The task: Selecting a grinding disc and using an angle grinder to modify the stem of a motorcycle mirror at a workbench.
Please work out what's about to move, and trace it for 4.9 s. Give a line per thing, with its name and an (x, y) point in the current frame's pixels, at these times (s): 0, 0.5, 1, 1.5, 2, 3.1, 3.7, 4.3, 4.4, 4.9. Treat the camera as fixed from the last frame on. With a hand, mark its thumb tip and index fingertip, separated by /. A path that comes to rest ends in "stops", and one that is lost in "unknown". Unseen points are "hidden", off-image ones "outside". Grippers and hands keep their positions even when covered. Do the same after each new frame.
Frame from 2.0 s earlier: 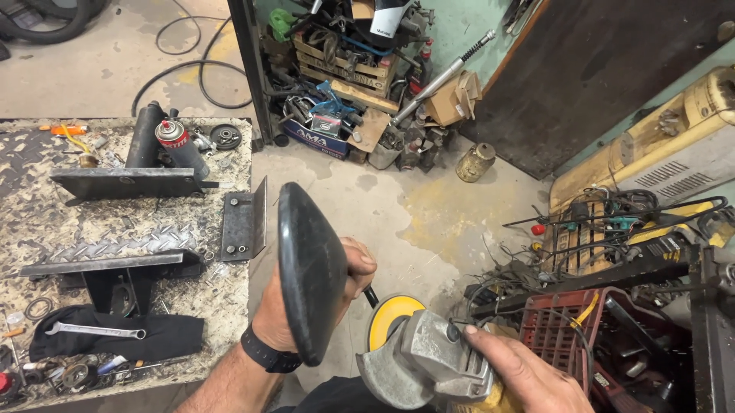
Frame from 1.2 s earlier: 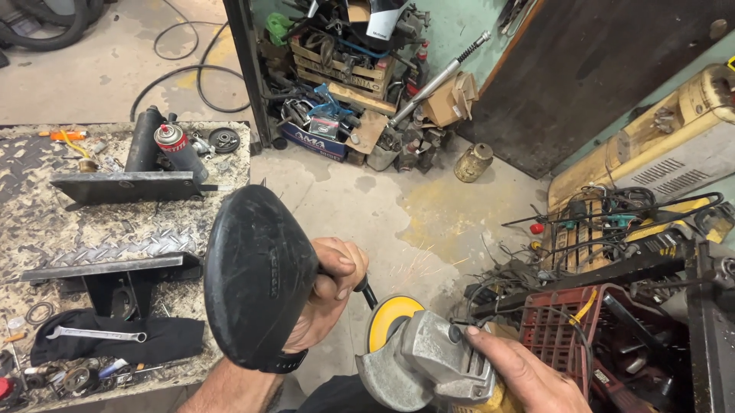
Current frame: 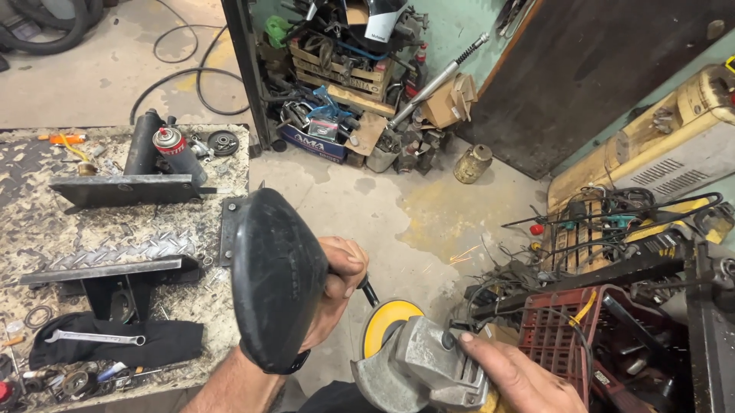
round black motorcycle mirror with bent stem: (277, 280) (256, 277) (230, 271) (204, 261) (176, 250) (189, 267) (183, 260) (189, 259) (187, 258) (182, 248)
angle grinder with yellow disc: (430, 365) (433, 364) (434, 364) (443, 364) (450, 367) (436, 359) (440, 359) stops
left hand: (349, 281)/(355, 271) (329, 286)/(348, 271) (315, 282)/(335, 272) (294, 274)/(323, 278) (289, 225)/(294, 281) (328, 244)/(312, 292) (320, 244)/(304, 291) (324, 248)/(308, 294) (323, 248)/(305, 293) (302, 243)/(296, 289)
right hand: (463, 404)/(462, 334) (473, 397)/(467, 335) (478, 395)/(469, 337) (484, 401)/(481, 340) (488, 412)/(489, 344) (476, 387)/(475, 335) (480, 387)/(476, 335) stops

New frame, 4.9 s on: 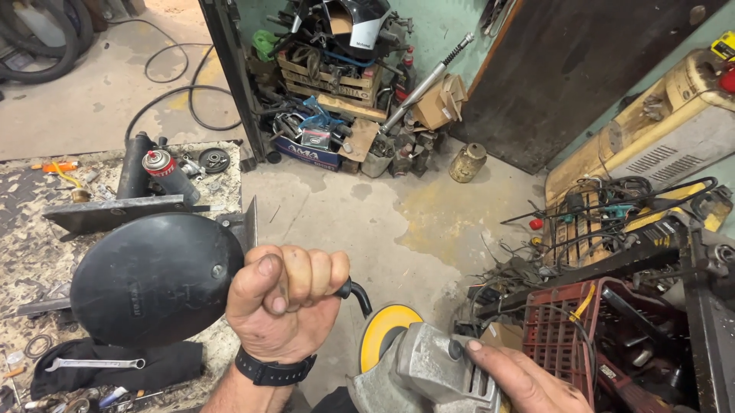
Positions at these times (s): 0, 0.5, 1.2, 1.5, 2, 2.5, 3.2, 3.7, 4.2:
round black motorcycle mirror with bent stem: (157, 279) (160, 275) (177, 274) (281, 294) (309, 291) (263, 262) (346, 269) (338, 323) (237, 381)
angle grinder with yellow disc: (433, 369) (436, 369) (506, 344) (526, 352) (539, 365) (525, 369) (527, 366) hidden hidden
left hand: (278, 265)/(276, 310) (272, 263)/(272, 306) (254, 261)/(255, 262) (327, 304)/(327, 316) (343, 323)/(324, 317) (302, 290)/(274, 293) (333, 352)/(365, 308) (332, 341)/(321, 337) (345, 338)/(342, 329)
right hand: (471, 401)/(470, 344) (471, 408)/(473, 345) (519, 405)/(543, 322) (518, 397)/(556, 329) (530, 412)/(566, 349) outside/(549, 355) outside/(553, 354) unknown

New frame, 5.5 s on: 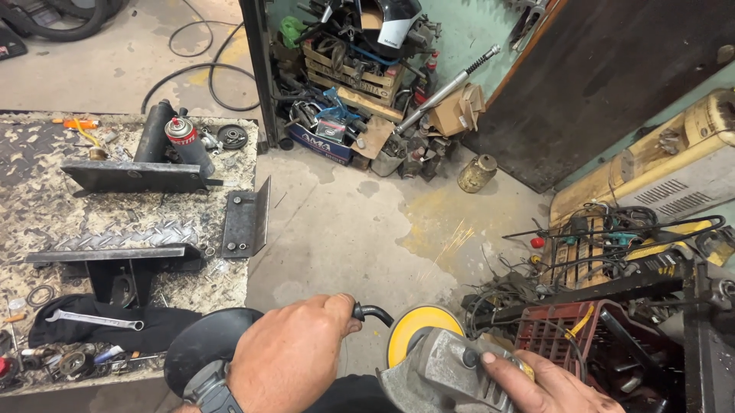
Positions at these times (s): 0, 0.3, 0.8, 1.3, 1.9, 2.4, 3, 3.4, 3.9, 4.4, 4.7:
round black motorcycle mirror with bent stem: (210, 345) (210, 346) (213, 340) (220, 325) (219, 325) (221, 324) (233, 312) (251, 298) (270, 282) stops
angle grinder with yellow disc: (450, 369) (453, 369) (458, 370) (465, 373) (464, 375) (467, 377) (474, 378) (495, 375) (473, 387) stops
left hand: (350, 328)/(332, 333) (352, 326)/(331, 331) (355, 331)/(331, 329) (352, 333)/(341, 321) (345, 335)/(345, 320) (349, 338)/(344, 320) (349, 342)/(347, 327) (343, 333)/(350, 317) (351, 336)/(354, 334) stops
right hand: outside/(491, 348) (489, 412)/(493, 350) outside/(497, 353) outside/(506, 355) (521, 411)/(506, 357) (522, 412)/(508, 357) outside/(512, 354) outside/(533, 359) outside/(520, 377) (530, 404)/(513, 373) (537, 412)/(515, 376)

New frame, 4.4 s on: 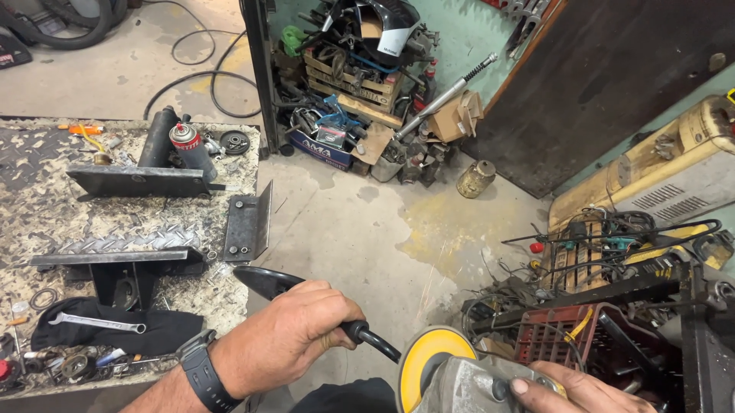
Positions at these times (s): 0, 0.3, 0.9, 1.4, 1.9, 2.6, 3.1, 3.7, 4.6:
round black motorcycle mirror with bent stem: (272, 282) (273, 281) (269, 277) (270, 274) (276, 271) (273, 273) (276, 267) (281, 259) (273, 254)
angle grinder with yellow disc: (467, 385) (467, 386) (469, 384) (470, 383) (471, 383) (473, 380) (475, 381) (485, 378) (485, 386)
left hand: (354, 335)/(358, 333) (354, 335)/(357, 332) (352, 334)/(356, 330) (352, 332)/(353, 332) (352, 333)/(357, 329) (351, 333)/(357, 326) (351, 333)/(355, 331) (350, 341)/(358, 336) (339, 339)/(361, 334)
right hand: (530, 404)/(513, 373) (537, 412)/(515, 376) (541, 408)/(516, 370) outside/(516, 366) (547, 406)/(519, 366) (545, 404)/(520, 365) outside/(523, 360) outside/(529, 355) outside/(530, 366)

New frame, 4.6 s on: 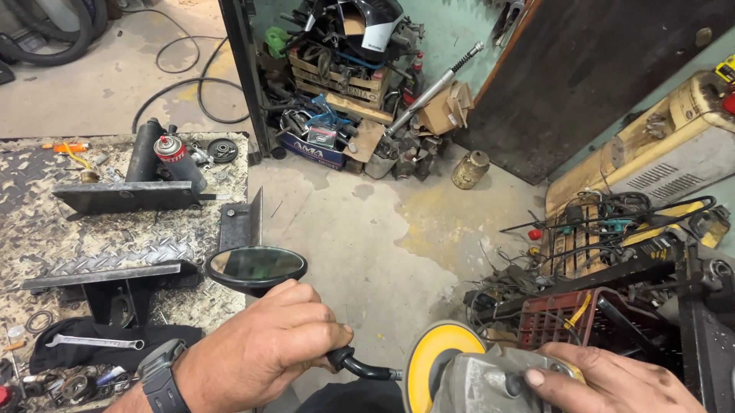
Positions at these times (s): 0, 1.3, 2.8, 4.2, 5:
round black motorcycle mirror with bent stem: (256, 267) (253, 264) (233, 303) (210, 344) (207, 345)
angle grinder with yellow disc: (482, 382) (474, 376) (509, 361) (463, 366) (463, 366)
left hand: (327, 349)/(351, 342) (336, 349)/(349, 339) (331, 324)/(332, 319) (350, 331)/(333, 331) (349, 330)/(333, 330)
right hand: (549, 407)/(526, 360) outside/(518, 348) (574, 403)/(553, 343) outside/(505, 343) outside/(506, 343)

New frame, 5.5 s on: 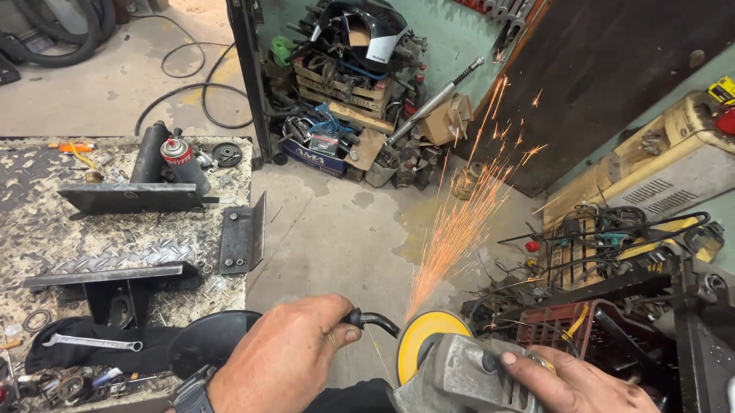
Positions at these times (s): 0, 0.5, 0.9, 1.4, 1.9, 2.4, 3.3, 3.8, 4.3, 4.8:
round black motorcycle mirror with bent stem: (212, 342) (218, 334) (226, 325) (241, 306) (271, 271) (276, 261) (276, 230) (286, 240) (213, 352) (359, 318)
angle grinder with yellow disc: (464, 373) (465, 374) (471, 376) (477, 379) (497, 389) (485, 388) (482, 389) (494, 382) (520, 356) (480, 364)
left hand: (353, 331)/(336, 334) (349, 332)/(339, 328) (349, 339)/(346, 323) (345, 340)/(349, 324) (341, 349)/(348, 342) (351, 366)/(352, 356) (362, 374)/(343, 374) (355, 379)/(347, 374) (336, 335)/(331, 332) (369, 325)/(369, 337)
right hand: outside/(505, 349) outside/(510, 355) outside/(516, 348) outside/(522, 355) outside/(548, 366) outside/(533, 359) outside/(518, 354) outside/(528, 348) (565, 405)/(556, 334) (534, 385)/(518, 354)

